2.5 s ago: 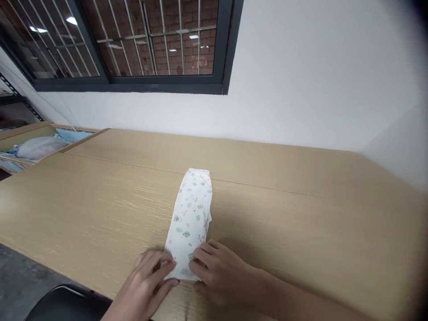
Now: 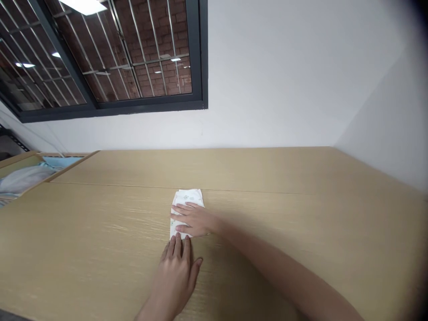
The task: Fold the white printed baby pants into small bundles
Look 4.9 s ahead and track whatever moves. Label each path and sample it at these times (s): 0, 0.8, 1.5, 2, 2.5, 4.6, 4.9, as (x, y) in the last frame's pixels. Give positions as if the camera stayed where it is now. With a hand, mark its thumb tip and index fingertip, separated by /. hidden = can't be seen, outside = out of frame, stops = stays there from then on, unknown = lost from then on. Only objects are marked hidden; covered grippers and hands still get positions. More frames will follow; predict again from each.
white printed baby pants: (188, 213) (188, 213) (189, 207) (187, 198) (189, 197) (195, 213) (196, 212)
left hand: (196, 258)/(188, 239) (169, 245)/(183, 234) (172, 221)/(176, 221) (177, 198)/(171, 188) (187, 198)/(182, 186) (191, 219)/(185, 208) (196, 220)/(190, 213)
right hand: (176, 229)/(169, 216) (188, 205)/(184, 196) (203, 221)/(195, 217) (199, 192)/(199, 191) (191, 200)/(187, 187) (198, 193)/(201, 183) (187, 196)/(184, 186)

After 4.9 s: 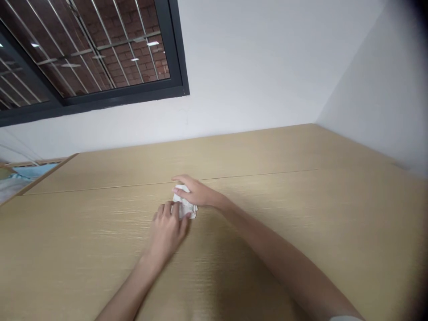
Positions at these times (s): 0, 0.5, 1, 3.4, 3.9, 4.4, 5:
white printed baby pants: (185, 204) (183, 202) (183, 202) outside outside (125, 283) (195, 234)
left hand: (186, 212)/(180, 206) (203, 230)/(193, 221) (199, 225)/(193, 209) unknown
right hand: (174, 189)/(170, 179) (170, 216)/(163, 212) (182, 192)/(176, 184) outside outside (151, 222)/(157, 211) (212, 175)/(207, 174)

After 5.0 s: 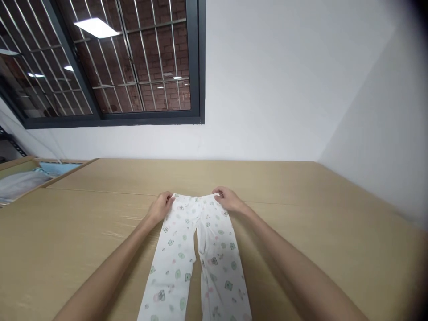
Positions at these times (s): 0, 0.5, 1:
left hand: (173, 197)/(172, 201) (178, 195)/(175, 196) (206, 220)/(204, 221)

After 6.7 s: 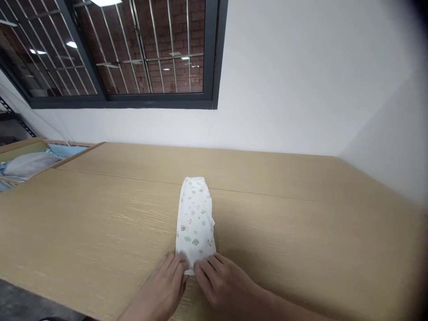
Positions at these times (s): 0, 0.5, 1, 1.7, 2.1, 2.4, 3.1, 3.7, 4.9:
white printed baby pants: (195, 225) (198, 232) (199, 217) (200, 213) (200, 213) (200, 213) (198, 203) (197, 198) (201, 198)
left hand: (184, 277)/(189, 273) (184, 265)/(192, 258) (186, 188)/(188, 192) (204, 264)/(199, 253) (203, 262)/(197, 239) (189, 250)/(196, 239) (184, 201)/(182, 207) (182, 190)/(181, 190) (200, 210)/(188, 192)
right hand: (204, 279)/(197, 276) (225, 261)/(209, 255) (204, 191)/(200, 188) (181, 252)/(166, 237) (185, 215)/(178, 204) (188, 200)/(183, 189) (208, 210)/(204, 205) (203, 189)/(206, 185) (204, 204)/(203, 187)

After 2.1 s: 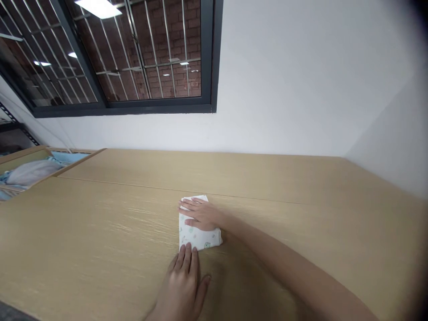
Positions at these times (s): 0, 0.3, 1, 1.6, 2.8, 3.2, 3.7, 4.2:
white printed baby pants: (199, 228) (199, 228) (197, 213) (197, 206) (201, 206) (198, 204) (202, 213) (194, 216)
left hand: (205, 276)/(198, 250) (189, 263)/(196, 250) (183, 209)/(182, 216) (182, 197)/(181, 196) (201, 218)/(188, 198) (190, 214)/(188, 199) (194, 219)/(194, 205) (212, 243)/(206, 224)
right hand: (185, 224)/(177, 211) (188, 207)/(183, 195) (209, 219)/(204, 212) (203, 195)/(207, 191) (204, 211)/(203, 193) (210, 212)/(201, 196) (206, 196)/(211, 189) (196, 208)/(186, 202)

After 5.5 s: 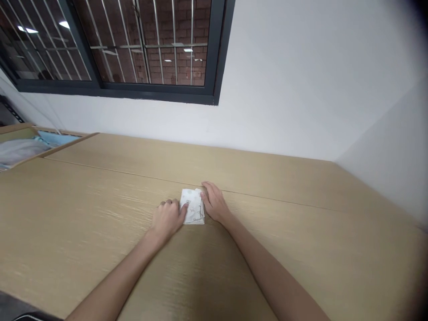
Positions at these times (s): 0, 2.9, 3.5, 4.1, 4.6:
white printed baby pants: (193, 207) (127, 282) (190, 241) (188, 226) (191, 222)
right hand: (203, 193)/(200, 184) (166, 227)/(166, 221) (218, 198)/(211, 196) (217, 183)/(212, 184) (217, 182)/(215, 183)

